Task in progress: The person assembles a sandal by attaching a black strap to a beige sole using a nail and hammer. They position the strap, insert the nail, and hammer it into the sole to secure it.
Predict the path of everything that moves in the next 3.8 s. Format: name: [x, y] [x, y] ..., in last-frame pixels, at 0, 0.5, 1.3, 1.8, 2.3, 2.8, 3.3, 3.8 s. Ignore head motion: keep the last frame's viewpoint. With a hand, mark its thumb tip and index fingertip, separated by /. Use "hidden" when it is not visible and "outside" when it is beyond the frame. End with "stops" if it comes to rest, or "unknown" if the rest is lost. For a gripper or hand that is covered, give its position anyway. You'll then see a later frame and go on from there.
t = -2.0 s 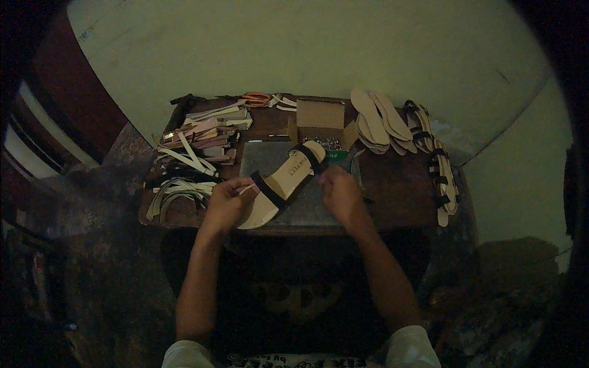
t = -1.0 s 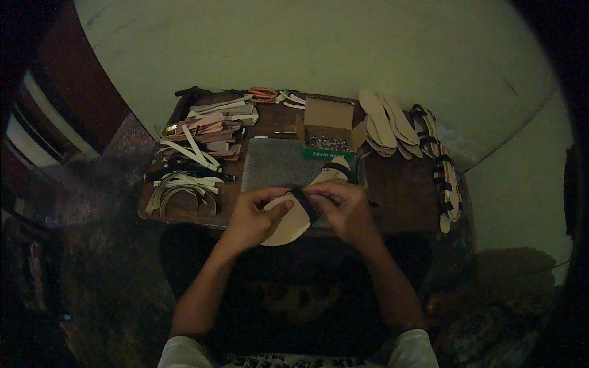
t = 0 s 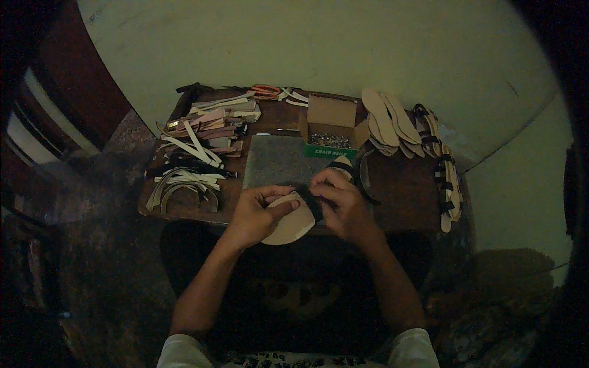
beige sandal sole with black straps: [302, 208] [303, 210] [304, 217] [302, 219] [303, 215] [302, 211] [299, 206] [299, 185]
small metal nail: hidden hidden hidden hidden hidden hidden [305, 192] [320, 173]
left hand: [296, 204]/[294, 195] [301, 207]/[297, 199] [302, 216]/[296, 209] [303, 216]/[297, 211] [303, 206]/[298, 200] [303, 206]/[300, 195] [294, 196]/[288, 180] [289, 184]/[281, 173]
right hand: [321, 202]/[313, 191] [321, 204]/[316, 193] [319, 211]/[310, 200] [316, 210]/[309, 201] [311, 202]/[308, 193] [321, 200]/[312, 190] [320, 195]/[312, 183] [330, 189]/[329, 172]

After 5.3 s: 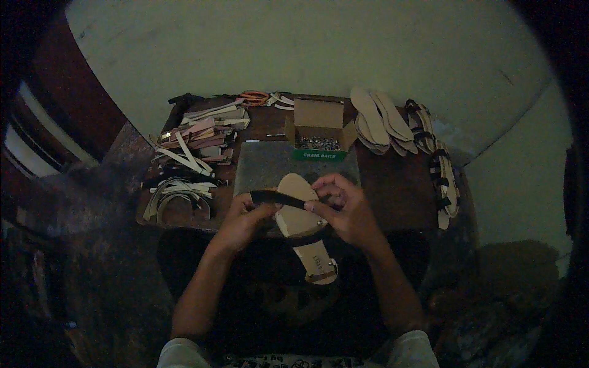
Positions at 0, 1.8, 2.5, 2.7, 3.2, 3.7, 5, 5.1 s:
black toe strap: [278, 197] [298, 208] [309, 199] [311, 196] [315, 188] [307, 178] stops
left hand: [273, 205]/[280, 199] [273, 187]/[272, 190] [295, 206]/[293, 195] [296, 205]/[294, 198] [291, 201]/[290, 198] [289, 200]/[287, 196] [288, 198]/[284, 202] [284, 198]/[281, 197]
right hand: [310, 206]/[315, 187] [308, 199]/[306, 198] [315, 190]/[315, 190] [318, 187]/[323, 176] [321, 202]/[326, 182] [326, 190]/[330, 182] stops

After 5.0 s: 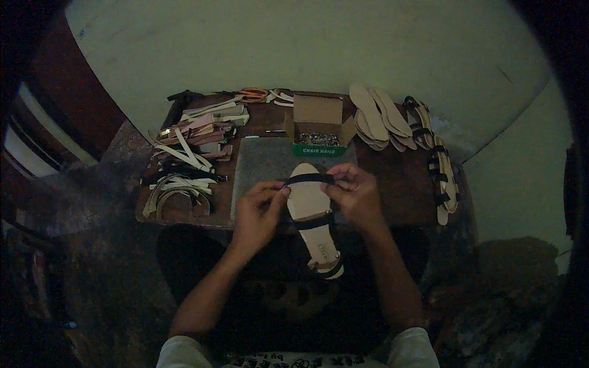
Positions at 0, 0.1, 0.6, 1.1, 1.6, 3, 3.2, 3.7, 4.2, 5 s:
beige sandal sole with black straps: [313, 222] [313, 221] [319, 220] [319, 221] [319, 217] [305, 209] [301, 209] [281, 214] [276, 222] [280, 218]
black toe strap: [309, 178] [309, 177] [308, 182] [309, 179] [310, 177] [303, 181] [301, 185] [286, 178] [286, 180] [285, 196]
left hand: [287, 194]/[283, 197] [284, 194]/[281, 193] [289, 204]/[287, 189] [289, 202]/[289, 185] [290, 197]/[292, 187] [288, 197]/[281, 181] [284, 194]/[282, 180] [273, 184]/[275, 181] [274, 187]/[276, 189] [278, 193]/[279, 189]
right hand: [323, 187]/[330, 176] [323, 187]/[329, 175] [328, 185]/[330, 172] [326, 184]/[330, 170] [327, 183]/[331, 169] [322, 187]/[326, 173] [318, 191]/[323, 173] [313, 191]/[311, 178] [308, 193]/[308, 182] [305, 215]/[307, 207]

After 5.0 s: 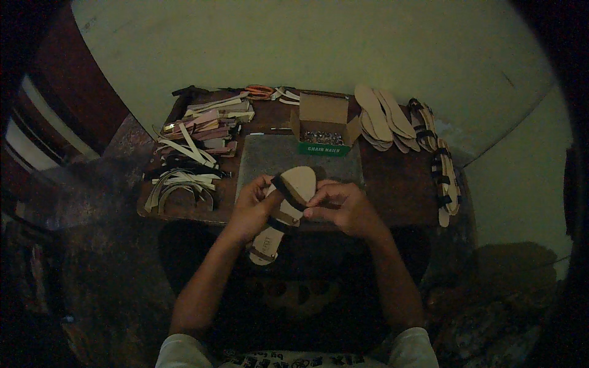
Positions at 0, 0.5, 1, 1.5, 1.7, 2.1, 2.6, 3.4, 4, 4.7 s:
beige sandal sole with black straps: [283, 215] [284, 222] [283, 229] [283, 231] [282, 231] [286, 235] [288, 241] [288, 246] [286, 242] [289, 240]
black toe strap: [289, 193] [292, 191] [302, 203] [303, 202] [304, 199] [321, 189] [326, 188] [321, 191] [320, 189] [315, 203]
left hand: [283, 190]/[283, 186] [286, 196]/[284, 191] [290, 205]/[293, 195] [292, 203]/[294, 193] [294, 204]/[293, 194] [302, 213]/[299, 210] [307, 225]/[303, 224] [305, 231]/[299, 227] [298, 226]/[298, 221] [300, 218]/[298, 211]
right hand: [309, 213]/[311, 205] [307, 209]/[308, 176] [306, 224]/[294, 190] [305, 222]/[294, 188] [306, 215]/[301, 190] [313, 195]/[312, 194] [316, 192]/[315, 200] [309, 213]/[311, 204] [307, 210]/[307, 198] [305, 215]/[299, 199]

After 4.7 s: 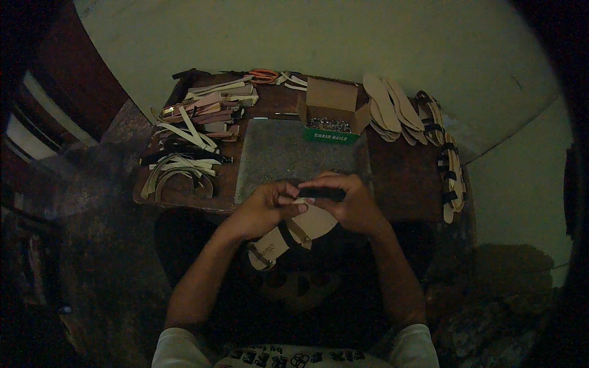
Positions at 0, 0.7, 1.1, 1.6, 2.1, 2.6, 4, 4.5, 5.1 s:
beige sandal sole with black straps: [293, 231] [294, 220] [282, 202] [281, 210] [275, 196] [273, 194] [292, 217] stops
black toe strap: [320, 192] [323, 183] [309, 160] [302, 158] [275, 144] [279, 138] [326, 177] stops
left hand: [304, 208]/[302, 200] [305, 199]/[301, 193] [288, 180]/[283, 177] [288, 179]/[282, 175] [274, 169]/[273, 161] [275, 165]/[272, 158] [302, 193]/[294, 191] stops
right hand: [309, 205]/[304, 187] [315, 195]/[312, 177] [325, 187]/[330, 163] [313, 192]/[320, 157] [330, 159]/[331, 146] [337, 121]/[341, 118] [312, 189]/[318, 171] stops

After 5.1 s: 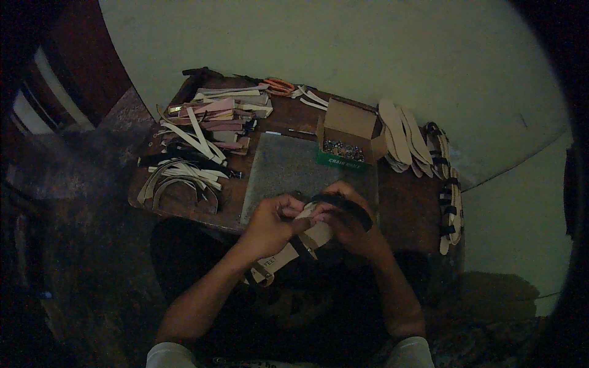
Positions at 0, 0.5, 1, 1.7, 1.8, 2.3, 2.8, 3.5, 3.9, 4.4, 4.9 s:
beige sandal sole with black straps: [296, 246] [297, 246] [293, 246] [292, 242] [292, 242] [293, 243] [289, 240] [291, 241] [290, 241] [292, 241] [290, 215]
black toe strap: [341, 202] [342, 210] [337, 217] [332, 219] [332, 221] [333, 220] [330, 218] [330, 219] [324, 222] [327, 221] [291, 144]
left hand: [313, 222]/[305, 215] [314, 221]/[307, 216] [314, 222]/[306, 215] [308, 221]/[300, 213] [309, 222]/[300, 213] [310, 220]/[301, 215] [304, 214]/[300, 212] [307, 212]/[304, 213] [306, 217]/[304, 214] [307, 213]/[304, 211] [286, 177]/[286, 182]
right hand: [321, 215]/[328, 198] [323, 215]/[327, 198] [321, 220]/[318, 203] [318, 214]/[313, 199] [318, 212]/[313, 199] [313, 220]/[310, 201] [314, 212]/[311, 200] [315, 209]/[311, 200] [313, 208]/[310, 203] [314, 205]/[312, 198] [349, 152]/[348, 144]

